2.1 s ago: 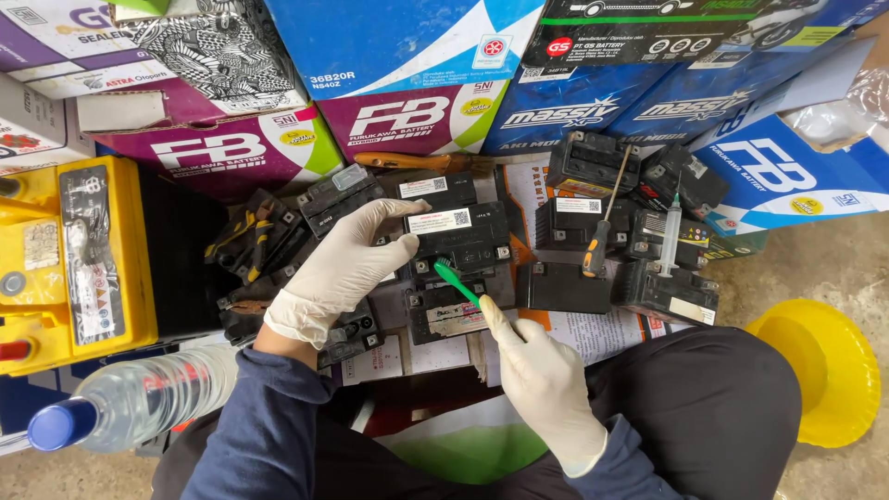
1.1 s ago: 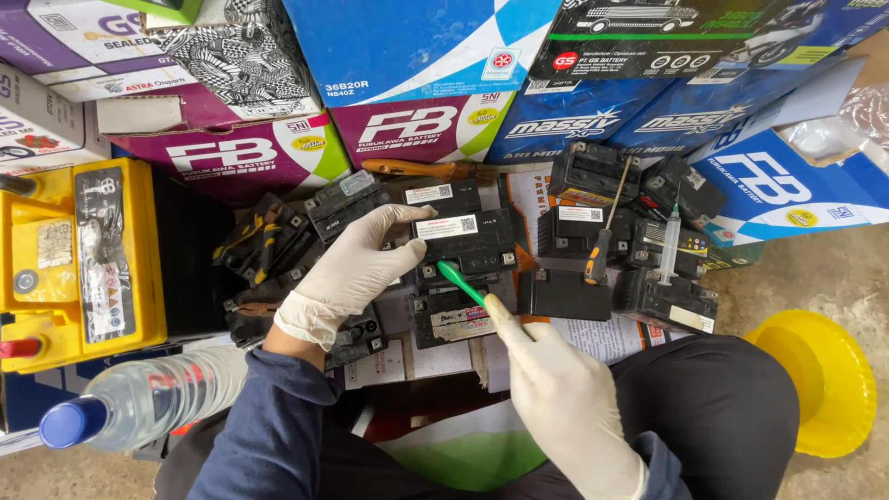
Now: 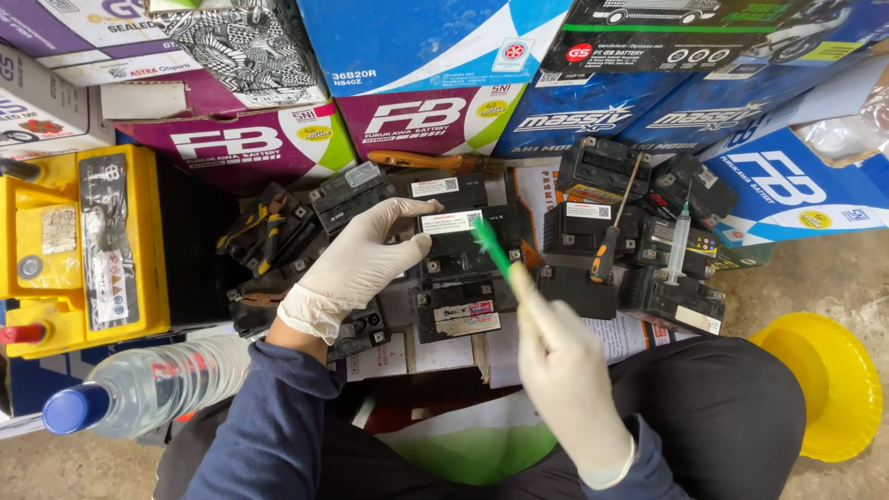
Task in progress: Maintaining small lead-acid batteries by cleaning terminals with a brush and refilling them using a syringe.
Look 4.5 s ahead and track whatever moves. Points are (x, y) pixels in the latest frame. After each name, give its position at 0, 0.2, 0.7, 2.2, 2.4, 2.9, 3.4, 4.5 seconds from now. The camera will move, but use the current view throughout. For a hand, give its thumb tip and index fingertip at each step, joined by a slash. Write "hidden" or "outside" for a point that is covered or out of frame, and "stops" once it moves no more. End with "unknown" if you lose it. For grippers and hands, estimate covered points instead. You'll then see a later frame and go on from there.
green toothbrush: (510, 271) (493, 306) (495, 320) (455, 315) (473, 323) (513, 318) (519, 302) (484, 257)
right hand: (525, 316)/(521, 270) (523, 343)/(503, 305) (533, 379)/(507, 322) (498, 362)/(468, 313) (517, 362)/(484, 323) (548, 345)/(524, 317) (568, 323)/(527, 294) (501, 307)/(493, 254)

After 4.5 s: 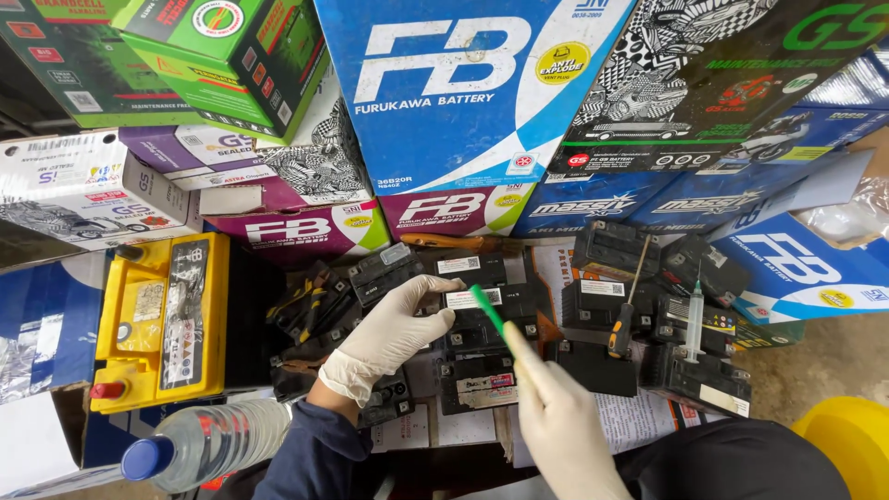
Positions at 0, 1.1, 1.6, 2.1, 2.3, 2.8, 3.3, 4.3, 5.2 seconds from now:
green toothbrush: (503, 329) (486, 336) (541, 352) (531, 372) (514, 355) (510, 382) (531, 368) (571, 370) (563, 385)
right hand: (520, 378)/(511, 327) (501, 385)/(494, 331) (553, 394)/(551, 352) (552, 408)/(541, 374) (530, 399)/(523, 354) (541, 400)/(519, 378) (568, 382)/(545, 369) (595, 390)/(579, 372) (578, 412)/(573, 384)

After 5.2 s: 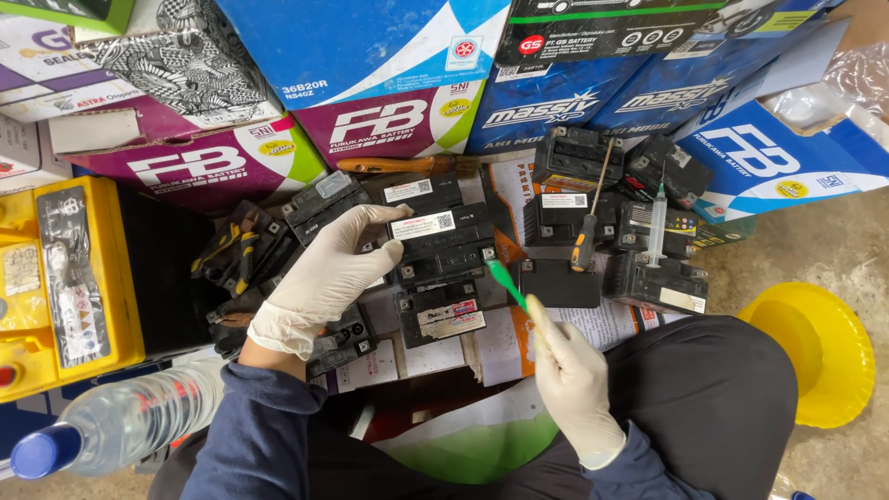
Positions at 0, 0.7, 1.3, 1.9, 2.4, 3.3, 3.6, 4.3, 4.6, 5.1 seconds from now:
green toothbrush: (526, 307) (477, 334) (507, 317) (497, 317) (486, 298) (467, 295) (494, 280) (472, 309) (467, 307) (473, 301)
right hand: (543, 332)/(537, 305) (504, 371)/(486, 335) (530, 340)/(515, 317) (514, 338)/(507, 316) (511, 333)/(494, 296) (492, 328)/(472, 290) (515, 321)/(506, 280) (505, 335)/(480, 305) (511, 360)/(478, 303) (524, 348)/(479, 293)

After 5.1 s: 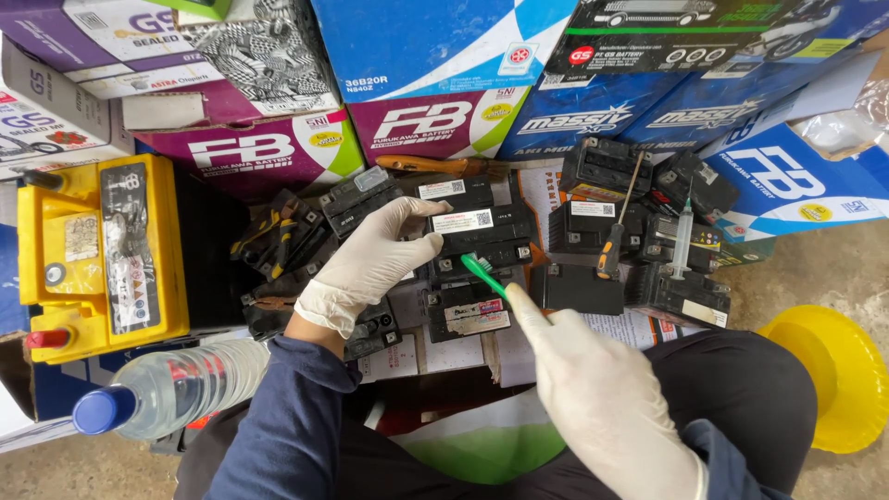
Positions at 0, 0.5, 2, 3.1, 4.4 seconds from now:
green toothbrush: (507, 296) (563, 260) (537, 222) (522, 232) (545, 249)
left hand: (440, 237)/(451, 212) (440, 238)/(450, 212) (534, 277)/(407, 212) (464, 310)/(440, 182) (494, 280)/(463, 187)
right hand: (555, 345)/(515, 289) (585, 302)/(568, 251) (529, 259)/(507, 225) (542, 239)/(524, 257) (569, 264)/(540, 232)

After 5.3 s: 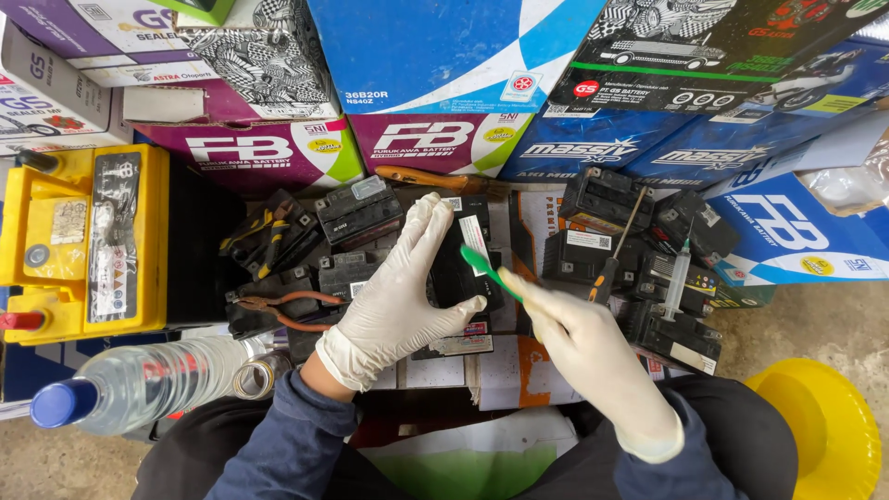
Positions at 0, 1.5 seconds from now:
left hand: (479, 304)/(449, 205) (433, 240)/(447, 201)

